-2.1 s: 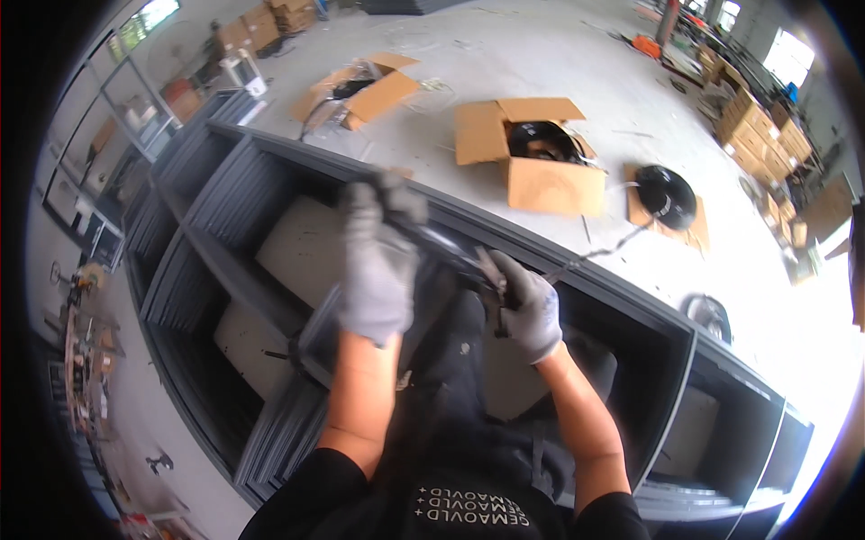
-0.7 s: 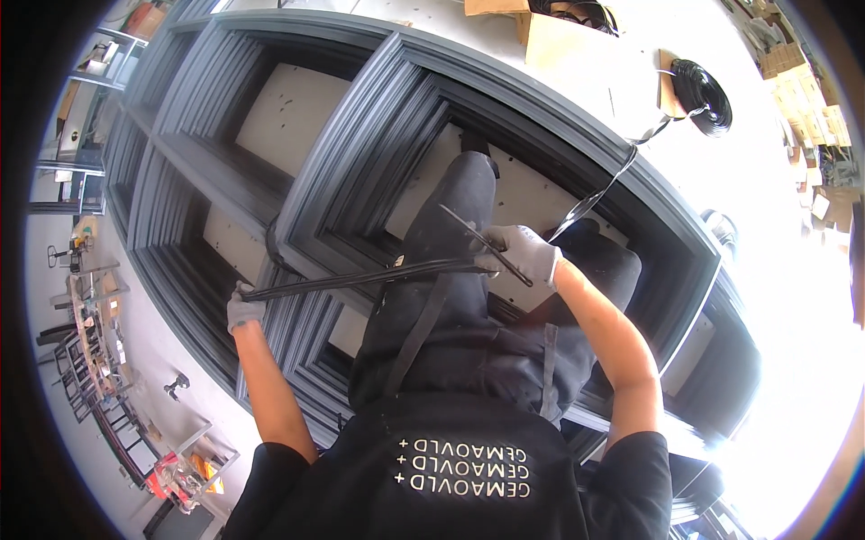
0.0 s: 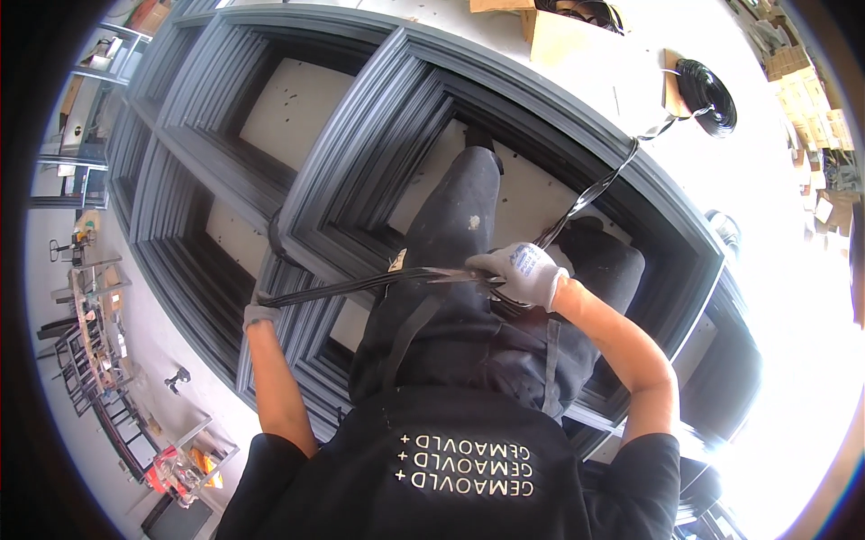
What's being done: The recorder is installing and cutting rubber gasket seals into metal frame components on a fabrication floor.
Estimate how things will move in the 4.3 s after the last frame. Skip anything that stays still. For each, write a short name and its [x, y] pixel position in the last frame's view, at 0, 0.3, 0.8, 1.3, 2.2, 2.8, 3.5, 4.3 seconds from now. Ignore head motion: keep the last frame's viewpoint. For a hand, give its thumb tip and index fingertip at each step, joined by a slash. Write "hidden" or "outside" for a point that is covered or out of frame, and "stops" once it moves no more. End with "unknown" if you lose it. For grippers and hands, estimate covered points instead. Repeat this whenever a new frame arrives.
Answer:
black-handled metal scissors: [476, 275] [476, 283] [472, 288] [561, 301] [520, 275] [534, 294] [604, 222] [692, 254]
bunch of cut black rubber strips: [365, 283] [363, 286] [383, 284] [442, 258] [454, 248] [469, 245] [457, 201] [473, 198]
long twisted black rubber strips: [601, 186] [599, 191] [598, 172] [571, 162] [567, 150] [570, 149] [574, 135] [647, 183]
left hand: [267, 293]/[260, 298] [268, 295]/[260, 300] [436, 211]/[454, 214] [466, 239]/[469, 258] [478, 257]/[472, 259] [487, 277]/[505, 204] [487, 209]/[498, 214] [500, 211]/[504, 206]
right hand: [491, 284]/[472, 265] [491, 287]/[489, 274] [492, 259]/[479, 248] [560, 277]/[566, 243] [491, 306]/[476, 275] [498, 321]/[492, 310] [564, 223]/[542, 207] [675, 248]/[669, 231]

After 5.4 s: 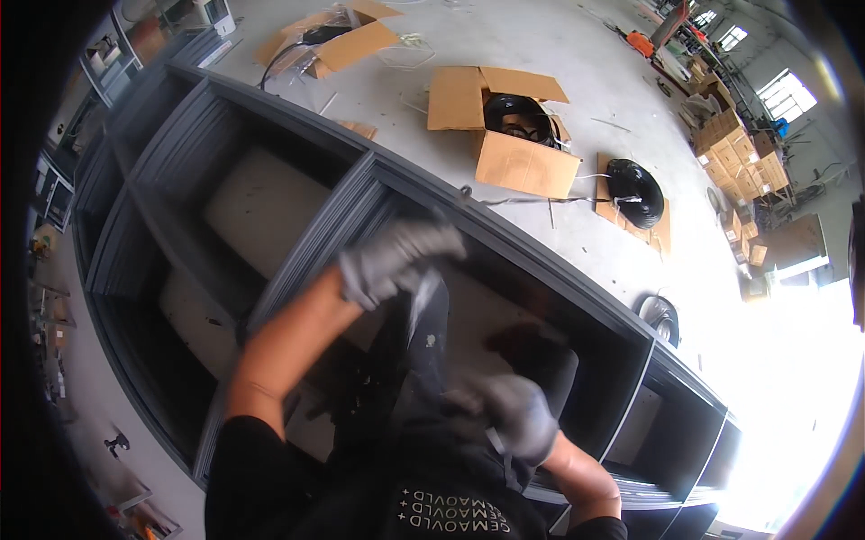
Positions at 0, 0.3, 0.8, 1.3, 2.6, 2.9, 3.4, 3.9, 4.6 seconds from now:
black-handled metal scissors: [644, 340] [650, 334] [589, 315] [604, 357] [659, 341] stops
bunch of cut black rubber strips: [419, 283] [226, 134] [258, 170] [573, 328] [530, 329] [494, 313] [478, 329] [473, 340] [478, 341]
long twisted black rubber strips: [493, 201] [441, 135] [528, 205] stops
left hand: [452, 237]/[455, 252] [152, 69]/[162, 69] [207, 80]/[222, 77] [569, 83]/[642, 131] [531, 278]/[535, 264] [500, 293]/[505, 267] [494, 324]/[492, 320] [481, 302]/[486, 280] [495, 305]/[494, 289]
right hand: [462, 420]/[459, 377] [632, 337]/[632, 313] [571, 320]/[566, 309] [585, 365]/[594, 354] [526, 348]/[532, 317] [486, 344]/[484, 329] [486, 363]/[469, 345] [494, 364]/[475, 374] [490, 360]/[475, 363]

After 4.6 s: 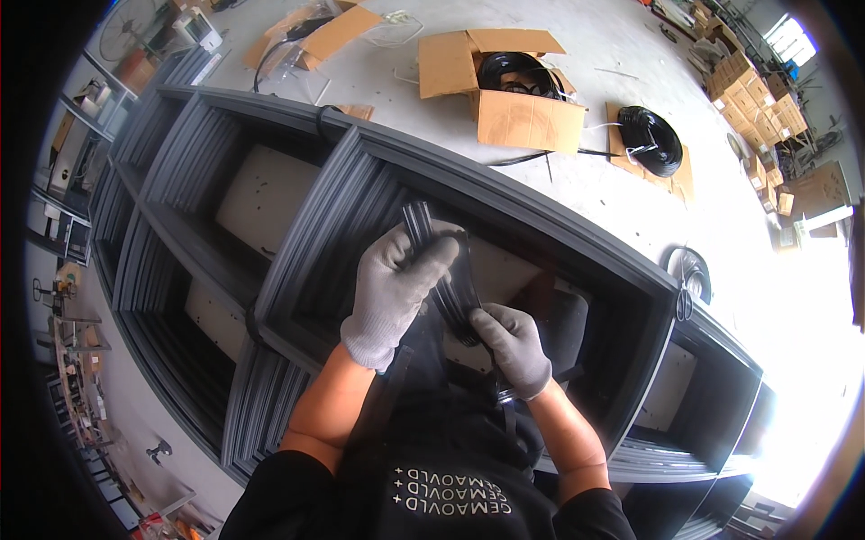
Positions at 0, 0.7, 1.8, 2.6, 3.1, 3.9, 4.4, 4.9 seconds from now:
bunch of cut black rubber strips: [451, 294] [492, 283] [400, 211] [364, 288] [232, 392] [247, 356] [241, 363] [244, 367]
single black rubber gasket strip: hidden [503, 303] [533, 301] [403, 312] [403, 312] [389, 313] [403, 309] [404, 313]
left hand: [456, 251]/[455, 234] [503, 236]/[506, 232] [319, 130]/[335, 130] [380, 280]/[382, 273] [215, 339]/[223, 343] [241, 351]/[232, 345] [259, 376]/[242, 369] [247, 367]/[239, 369]
right hand: [473, 317]/[461, 321] [513, 256]/[516, 236] [541, 371]/[535, 361] [402, 314]/[382, 304] [431, 277]/[428, 278] [452, 258]/[450, 262] [468, 265]/[465, 269] [465, 264]/[458, 268]

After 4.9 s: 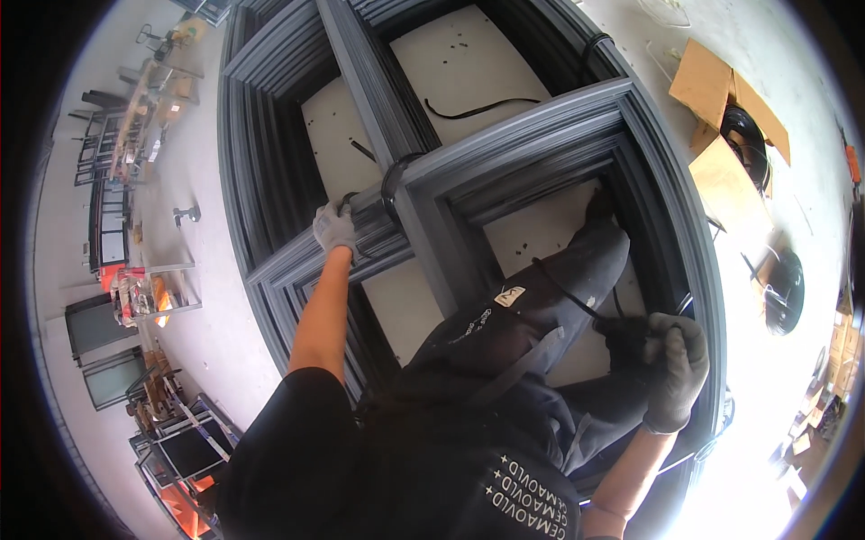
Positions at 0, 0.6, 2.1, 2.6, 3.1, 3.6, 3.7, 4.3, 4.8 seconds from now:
bunch of cut black rubber strips: [346, 207] [348, 201] [367, 193] [385, 198] [385, 198] hidden hidden hidden hidden
single black rubber gasket strip: [592, 313] [600, 313] [601, 309] [626, 319] [691, 348] [705, 343] [711, 344] [652, 410] [660, 448]
left hand: [348, 207]/[338, 203] [359, 211]/[337, 199] [375, 203]/[355, 182] [387, 149]/[374, 136] [684, 360]/[672, 368] [691, 359]/[682, 356] [696, 366]/[688, 364] [658, 413]/[651, 413] [657, 446]/[652, 438]
right hand: [678, 329]/[667, 322] [681, 341]/[672, 333] [677, 334]/[668, 327] [690, 342]/[680, 332] [718, 358]/[717, 341] [728, 348]/[729, 334] [727, 358]/[726, 345] [643, 445]/[641, 429] [652, 462]/[668, 454]

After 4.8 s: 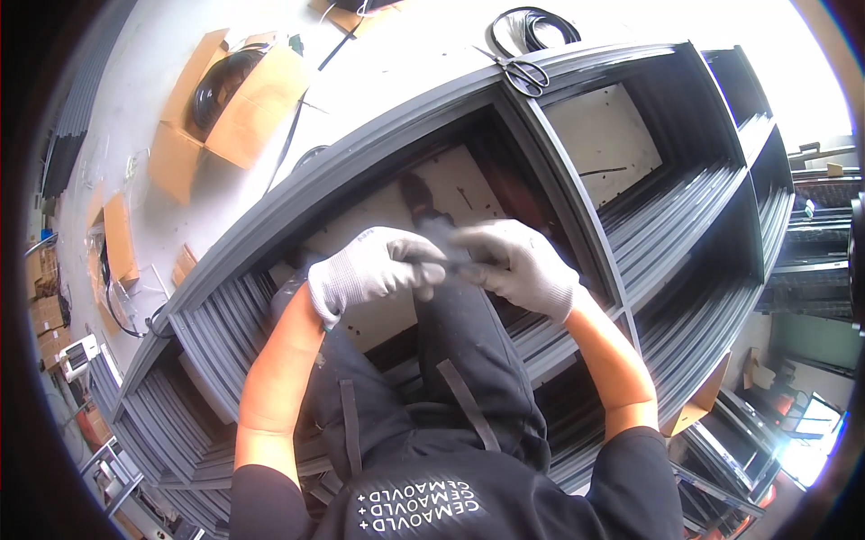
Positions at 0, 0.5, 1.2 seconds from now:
single black rubber gasket strip: [449, 262] [500, 322] [517, 160]
left hand: [439, 274]/[440, 270] [481, 322]/[484, 309] [513, 143]/[515, 160]
right hand: [467, 276]/[459, 242] [512, 348]/[508, 310] [528, 165]/[519, 177]

